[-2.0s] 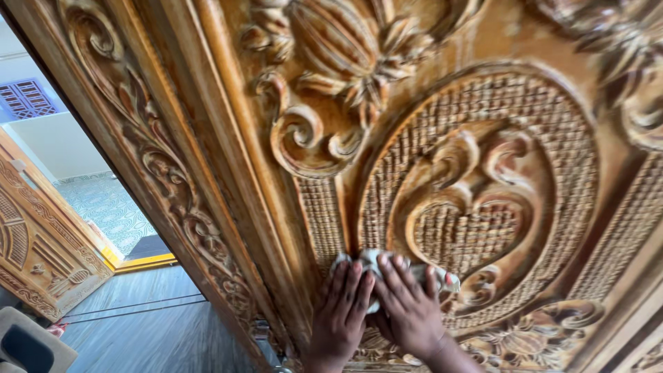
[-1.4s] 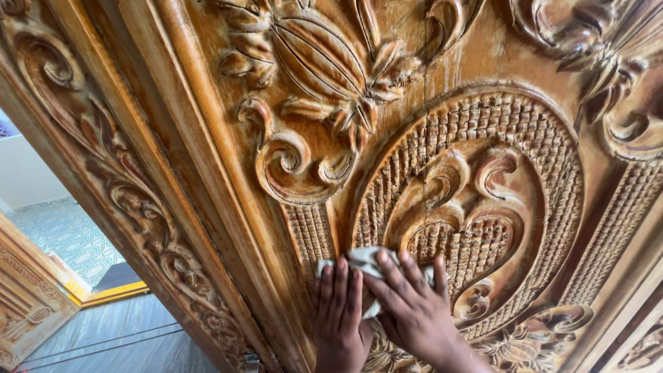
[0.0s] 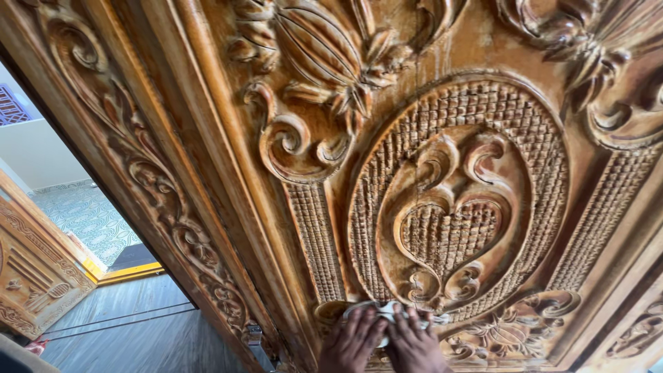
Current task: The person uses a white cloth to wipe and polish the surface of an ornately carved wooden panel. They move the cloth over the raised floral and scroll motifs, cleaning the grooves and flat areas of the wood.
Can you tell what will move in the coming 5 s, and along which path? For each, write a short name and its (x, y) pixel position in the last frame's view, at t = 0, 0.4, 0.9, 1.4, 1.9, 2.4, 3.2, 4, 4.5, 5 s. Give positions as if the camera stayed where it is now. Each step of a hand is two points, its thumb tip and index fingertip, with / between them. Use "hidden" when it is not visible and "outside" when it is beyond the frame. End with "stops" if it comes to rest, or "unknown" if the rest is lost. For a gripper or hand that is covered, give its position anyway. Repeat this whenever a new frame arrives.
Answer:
white cloth with red stripe: (385, 319) (347, 312) (488, 311) (611, 233) (501, 302) (374, 216) outside (506, 63) (302, 169) (399, 62)
left hand: (384, 357)/(378, 319) (337, 332)/(326, 299) (468, 333)/(486, 308) (571, 247)/(620, 223) (474, 322)/(489, 302) (369, 253)/(359, 219) (646, 139)/outside (462, 84)/(482, 53) (323, 213)/(278, 175) (426, 45)/outside
right hand: (381, 337)/(383, 313) (367, 337)/(353, 309) (511, 331)/(504, 303) (633, 255)/(655, 220) (501, 326)/(507, 299) (413, 258)/(380, 225) outside (490, 103)/(528, 19) (311, 210)/(267, 167) (500, 41)/outside

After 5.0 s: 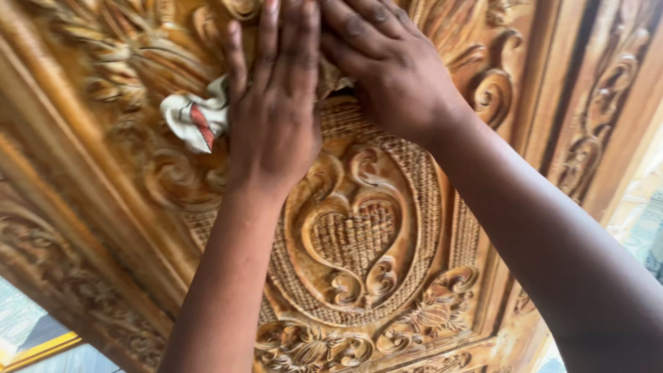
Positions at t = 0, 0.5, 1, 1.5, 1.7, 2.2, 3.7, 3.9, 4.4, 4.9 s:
white cloth with red stripe: (264, 93) (492, 73) (515, 216) (440, 176) (313, 156) (239, 204) (489, 242) (465, 279) (389, 323) (320, 325)
left hand: (286, 78)/(302, 15) (546, 64)/(586, 23) (544, 234)/(571, 221) (425, 187)/(457, 182) (303, 166)/(322, 143) (256, 240)/(238, 210) (483, 255)/(494, 230) (461, 293)/(471, 269) (376, 350)/(381, 322) (302, 346)/(306, 323)
right hand: (345, 71)/(313, 27) (553, 89)/(567, 32) (526, 237)/(544, 211) (401, 202)/(430, 161) (304, 179)/(305, 122) (269, 249)/(222, 245) (468, 265)/(479, 242) (452, 304)/(455, 284) (393, 353)/(380, 337) (322, 353)/(306, 337)

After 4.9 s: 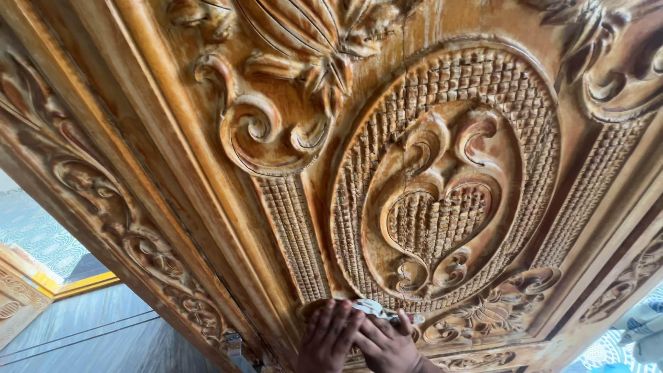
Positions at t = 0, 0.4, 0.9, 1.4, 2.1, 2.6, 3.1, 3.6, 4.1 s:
white cloth with red stripe: (367, 314) (350, 305) (409, 326) (532, 273) (434, 315) (360, 184) (511, 139) (463, 87) (442, 82)
left hand: (348, 335)/(355, 312) (335, 332)/(331, 306) (406, 325)/(413, 323) (526, 321)/(554, 299) (424, 342)/(423, 323) (320, 234)/(311, 205) (451, 188)/(506, 132) (419, 131)/(433, 56) (427, 203)/(459, 117)
right hand: (364, 341)/(351, 324) (352, 341)/(333, 324) (439, 355)/(420, 340) (562, 283)/(561, 265) (446, 341)/(428, 324) (375, 227)/(323, 201) (513, 183)/(531, 119) (466, 149)/(466, 73) (429, 174)/(396, 72)

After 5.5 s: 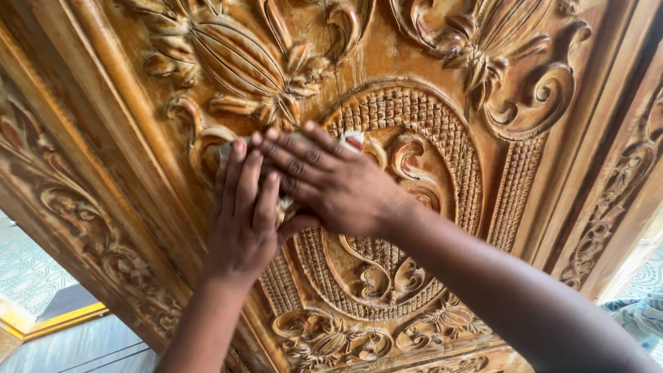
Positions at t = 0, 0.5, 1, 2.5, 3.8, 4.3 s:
white cloth with red stripe: (282, 171) (403, 88) (538, 136) (317, 315) (484, 270) (460, 283)
left hand: (315, 225)/(274, 171) (426, 114)/(389, 54) (537, 159)/(546, 108) (303, 334)/(305, 312) (469, 296)/(484, 271) (456, 299)/(460, 282)
right hand: (286, 231)/(259, 161) (420, 109)/(404, 58) (546, 168)/(549, 120) (323, 336)/(316, 316) (494, 292)/(489, 273) (439, 320)/(466, 285)

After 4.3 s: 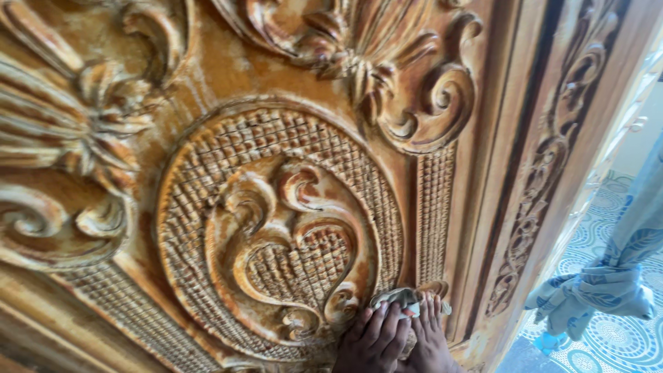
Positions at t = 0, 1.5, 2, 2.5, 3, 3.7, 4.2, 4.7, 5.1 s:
white cloth with red stripe: (406, 307) (308, 359) (249, 368) (179, 221) (362, 288) outside (278, 372) (366, 347) (393, 319)
left hand: (400, 333)/(403, 312) outside outside (176, 250)/(92, 204) (343, 314)/(358, 270) outside outside outside/(350, 352) (383, 354)/(389, 320)
right hand: (391, 348)/(414, 306) outside outside (198, 236)/(141, 225) (358, 303)/(359, 283) outside outside outside/(354, 362) (407, 343)/(395, 316)

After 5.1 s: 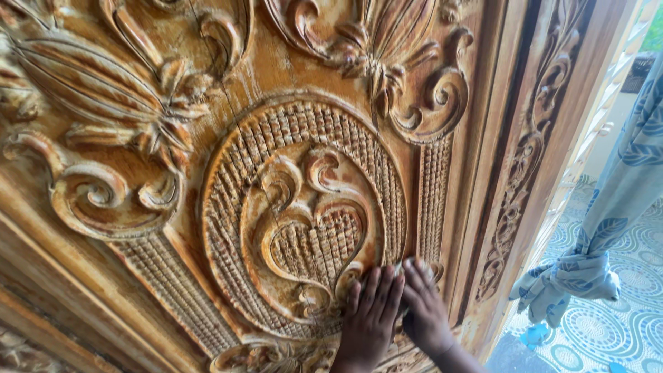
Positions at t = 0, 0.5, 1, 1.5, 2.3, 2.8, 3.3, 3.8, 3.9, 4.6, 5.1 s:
white cloth with red stripe: (400, 280) (339, 341) (258, 330) (223, 212) (458, 208) (438, 161) (240, 132) (239, 312) (253, 328) (280, 240) (376, 210)
left hand: (395, 307)/(397, 276) (330, 351)/(329, 348) (234, 342)/(221, 334) (235, 219)/(162, 183) (456, 213)/(483, 179) (426, 164)/(458, 133) (184, 136)/(185, 82) (232, 346)/(189, 317) (263, 367)/(219, 334) (276, 281)/(227, 246) (373, 231)/(375, 191)
right hand: (412, 302)/(402, 278) (335, 357)/(327, 347) (260, 364)/(232, 347) (239, 223)/(207, 193) (450, 226)/(465, 205) (411, 195)/(456, 157) (224, 181)/(218, 97) (247, 349)/(214, 324) (272, 360)/(241, 338) (271, 247)/(242, 245) (379, 211)/(385, 194)

